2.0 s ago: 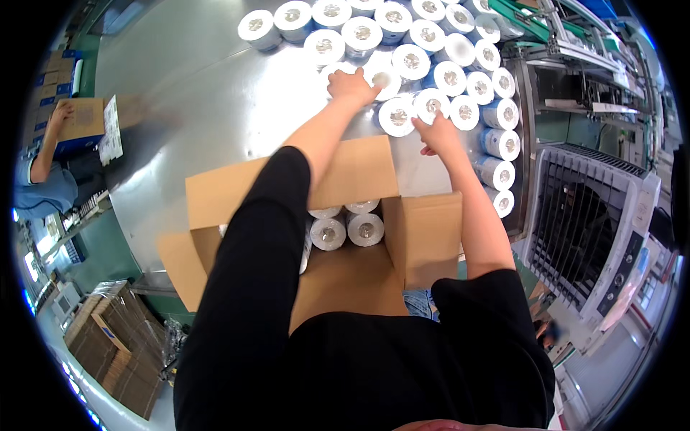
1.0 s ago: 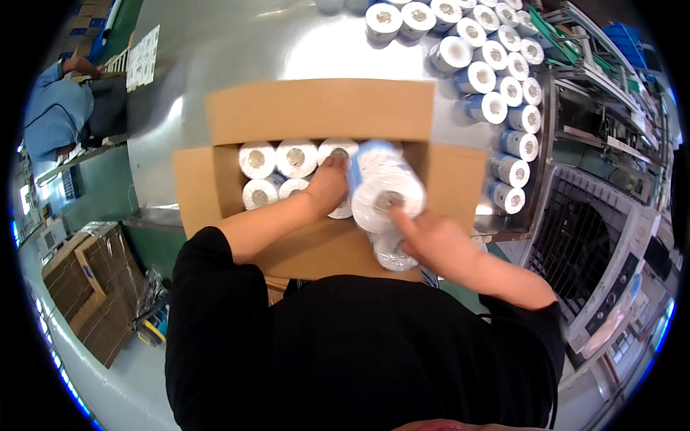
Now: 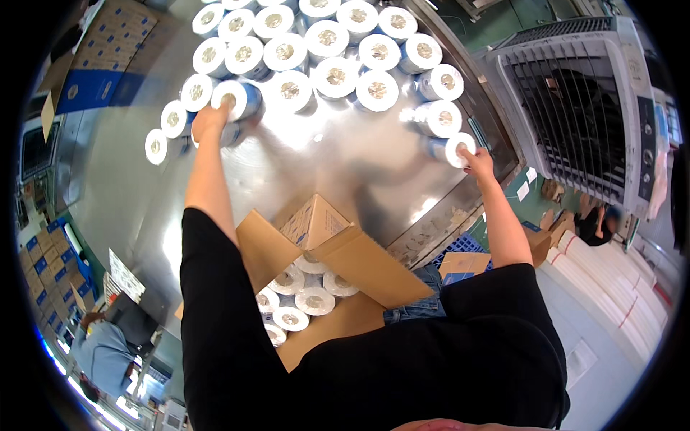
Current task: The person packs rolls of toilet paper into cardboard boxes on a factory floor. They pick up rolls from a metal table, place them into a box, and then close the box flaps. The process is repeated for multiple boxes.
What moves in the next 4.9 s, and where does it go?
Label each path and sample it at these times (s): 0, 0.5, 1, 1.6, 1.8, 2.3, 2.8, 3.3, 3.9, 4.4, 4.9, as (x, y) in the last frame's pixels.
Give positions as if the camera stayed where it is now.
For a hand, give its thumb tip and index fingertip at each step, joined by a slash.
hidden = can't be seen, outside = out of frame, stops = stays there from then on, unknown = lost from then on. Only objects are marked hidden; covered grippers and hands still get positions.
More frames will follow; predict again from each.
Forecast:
cardboard box with blue label: (318, 286) (318, 286) (318, 286) (318, 286) (318, 286) (318, 286) (318, 286) (318, 286) (318, 286) (265, 266) (268, 280)
pair of wrapped toilet rolls: (226, 113) (176, 293) (250, 350) (248, 352) (248, 352) (248, 352) (248, 352) (248, 352) (248, 352) hidden hidden
pair of wrapped toilet rolls: (450, 134) (422, 127) (431, 121) (267, 323) (266, 321) (266, 321) (266, 321) (266, 321) (266, 321) hidden hidden
pair of wrapped toilet rolls: hidden hidden hidden (301, 122) (301, 122) (315, 92) (311, 197) (295, 375) outside outside hidden
pair of wrapped toilet rolls: hidden hidden hidden (379, 114) (379, 114) (387, 87) (391, 161) (318, 337) (326, 283) hidden hidden
left hand: (228, 102)/(213, 110) (143, 316)/(142, 293) (259, 357)/(253, 345) (239, 341)/(231, 332) (230, 241)/(220, 223) (336, 97)/(313, 85) (229, 167)/(233, 148) (301, 316)/(298, 307) (229, 358)/(216, 359) (233, 310)/(219, 310) (319, 317)/(275, 310)
right hand: (459, 150)/(471, 152) (431, 138)/(416, 106) (457, 133)/(475, 88) (280, 336)/(260, 314) (273, 284)/(256, 264) (380, 105)/(397, 73) (392, 169)/(403, 141) (365, 337)/(326, 320) (380, 227)/(397, 211) (315, 259)/(313, 221) (315, 282)/(306, 258)

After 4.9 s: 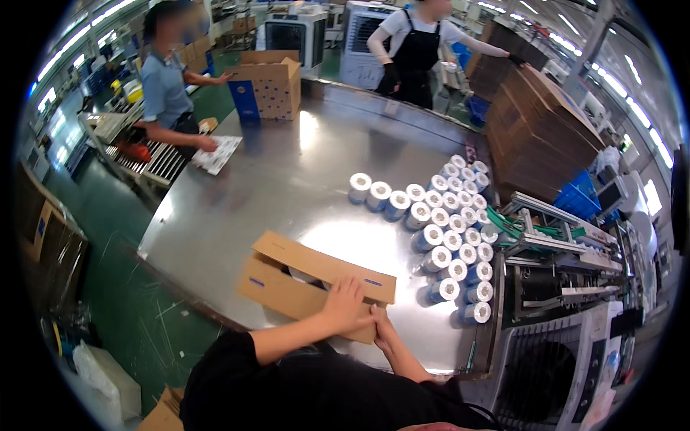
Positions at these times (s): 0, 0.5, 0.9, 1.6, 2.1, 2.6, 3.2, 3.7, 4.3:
cardboard box with blue label: (318, 289) (216, 199) (201, 157) stops
cardboard box with blue label: hidden hidden outside outside outside outside (448, 353) (495, 353) (485, 335)
left hand: (370, 314)/(365, 283) (238, 218)/(239, 192) (235, 349)/(217, 335) (174, 408)/(159, 395) outside outside (344, 325)/(343, 304) (350, 352)/(361, 348) (397, 356)/(402, 348)
right hand: (373, 306)/(369, 300) (320, 330)/(319, 330) (379, 353)/(379, 351) (390, 363)/(389, 357) (384, 365)/(384, 359) (396, 351)/(406, 311) (503, 348)/(511, 346) (492, 330)/(497, 322) (465, 342)/(477, 343)

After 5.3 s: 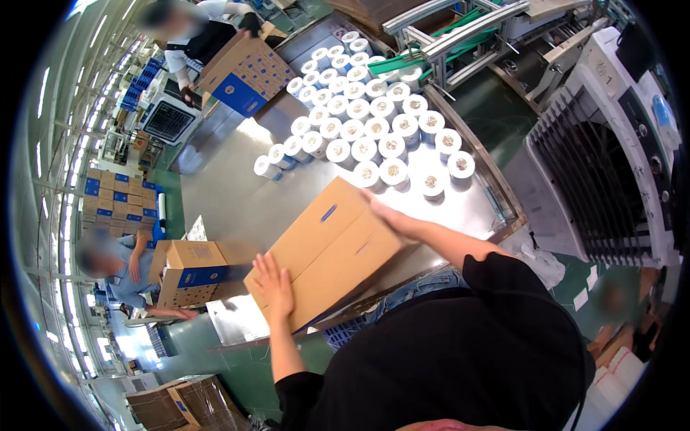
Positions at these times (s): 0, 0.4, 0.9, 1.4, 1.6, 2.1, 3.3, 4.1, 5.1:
cardboard box with blue label: (326, 253) (316, 277) (411, 216) (400, 239) (408, 238) (384, 263) (363, 265) stops
pair of wrapped toilet rolls: (379, 173) (379, 173) (379, 173) (379, 173) (379, 173) (379, 173) (374, 189) (335, 269) (308, 277)
pair of wrapped toilet rolls: hidden hidden hidden hidden hidden (447, 168) (454, 175) (419, 130) (338, 279)
left hand: (283, 271)/(267, 255) (230, 307)/(244, 291) (315, 263)/(329, 253) (309, 274)/(314, 277) (322, 272)/(311, 268) (323, 240)/(301, 218) (381, 195)/(371, 192) (342, 274)/(341, 269) (331, 216)/(325, 213)
right hand: (371, 201)/(362, 192) (382, 246)/(370, 247) (328, 276)/(336, 269) (483, 195)/(479, 171) (498, 194)/(504, 172) (452, 226)/(446, 212) (449, 180)/(476, 175) (448, 169)/(444, 130) (342, 287)/(343, 276)

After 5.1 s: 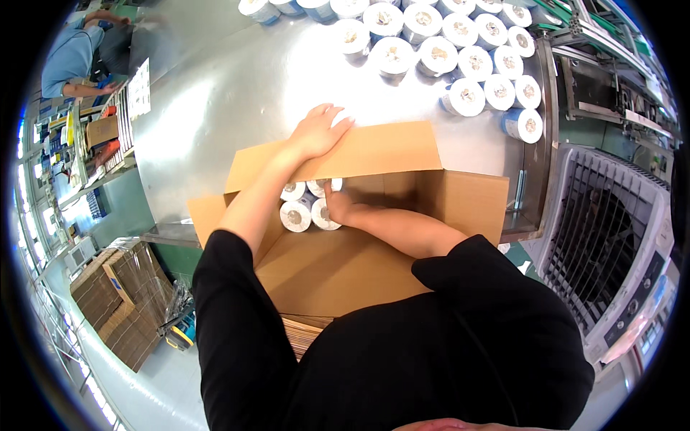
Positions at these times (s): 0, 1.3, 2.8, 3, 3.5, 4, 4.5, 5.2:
pair of wrapped toilet rolls: (327, 200) (338, 191) (338, 191) (338, 191) hidden hidden hidden hidden
pair of wrapped toilet rolls: hidden (471, 164) (414, 191) (414, 191) (414, 191) (414, 191) (414, 191) hidden
pair of wrapped toilet rolls: hidden hidden (410, 62) (410, 65) (288, 220) (268, 207) stops
pair of wrapped toilet rolls: hidden hidden (484, 80) (490, 96) (393, 219) (316, 202) (322, 204) (322, 204)
pair of wrapped toilet rolls: hidden hidden hidden hidden hidden (325, 30) (348, 22) (384, 234)
pair of wrapped toilet rolls: hidden hidden hidden hidden hidden (429, 58) (446, 61) (481, 35)
left hand: (352, 120)/(339, 106) (385, 201)/(388, 189) (417, 77)/(417, 63) (421, 65)/(412, 51) (292, 231)/(292, 214) (312, 175)/(310, 169) (356, 38)/(359, 20) (332, 216)/(348, 211)
right hand: (327, 210)/(329, 192) (480, 223)/(477, 184) (478, 85)/(495, 75) (488, 101)/(498, 86) (437, 260)/(404, 227) (318, 224)/(313, 193) (436, 65)/(472, 69) (507, 42)/(521, 26)

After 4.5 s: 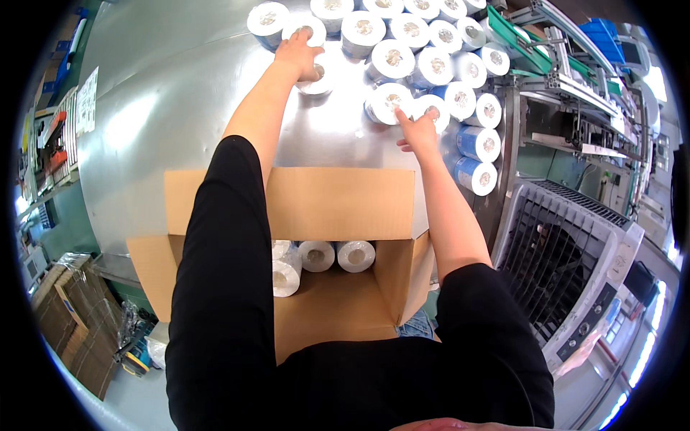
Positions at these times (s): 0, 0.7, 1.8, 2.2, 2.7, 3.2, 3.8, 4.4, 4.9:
pair of wrapped toilet rolls: (309, 54) (348, 333) (300, 263) stops
pair of wrapped toilet rolls: (410, 109) (462, 101) (345, 260) stops
pair of wrapped toilet rolls: hidden hidden (366, 48) (356, 53) (202, 225) (196, 297) (191, 287) stops
pair of wrapped toilet rolls: (482, 162) (482, 162) (482, 162) (473, 153) (486, 165) (272, 323) (233, 290) stops
pair of wrapped toilet rolls: hidden hidden hidden hidden hidden hidden (417, 94) (404, 82) (425, 93)
pair of wrapped toilet rolls: hidden hidden hidden hidden hidden hidden (450, 133) (423, 126) (410, 163)
left hand: (315, 73)/(322, 51) (294, 315)/(308, 301) (357, 75)/(360, 44) (366, 65)/(355, 48) (130, 218)/(149, 190) (201, 311)/(204, 298) (290, 176)/(277, 140) (386, 96)/(403, 87) (381, 80)/(383, 57)
right hand: (398, 112)/(434, 116) (490, 115)/(507, 93) (482, 188)/(478, 193) (468, 167)/(490, 155) (487, 178)/(501, 157) (297, 333)/(265, 295) (450, 143)/(467, 125) (428, 142)/(424, 113) (406, 176)/(416, 149)

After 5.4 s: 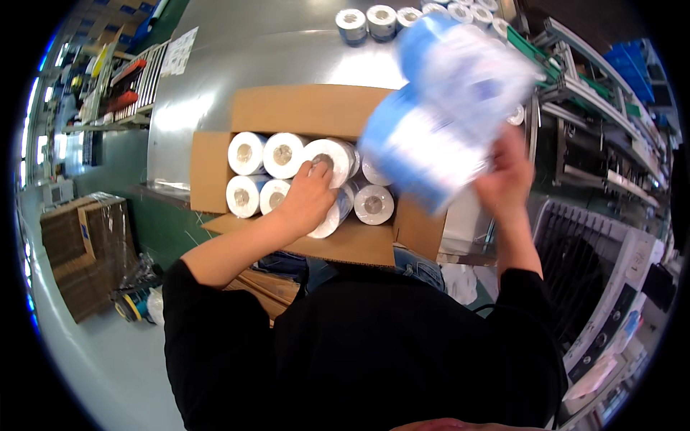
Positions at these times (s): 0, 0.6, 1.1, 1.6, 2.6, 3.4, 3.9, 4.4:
cardboard box with blue label: (313, 178) (313, 178) (321, 157) (315, 168) (150, 91) stops
flattened cardboard box: hidden (201, 374) (201, 374) (201, 374) (201, 374) (208, 399) hidden (326, 333)
pair of wrapped toilet rolls: (447, 113) (369, 200) hidden hidden hidden hidden hidden hidden
left hand: (324, 199)/(332, 191) (197, 171)/(180, 161) (285, 147)/(269, 123) (337, 178)/(322, 143) (194, 243)/(182, 237) (208, 322)/(202, 321) (187, 388)/(170, 387) (172, 294)/(157, 289)
right hand: (458, 160)/(488, 108) (448, 167)/(469, 161) (358, 161)/(372, 144) (366, 195)/(371, 178) (392, 210)/(392, 210) (369, 235)/(371, 228) (288, 239)/(250, 197) (493, 230)/(508, 229)

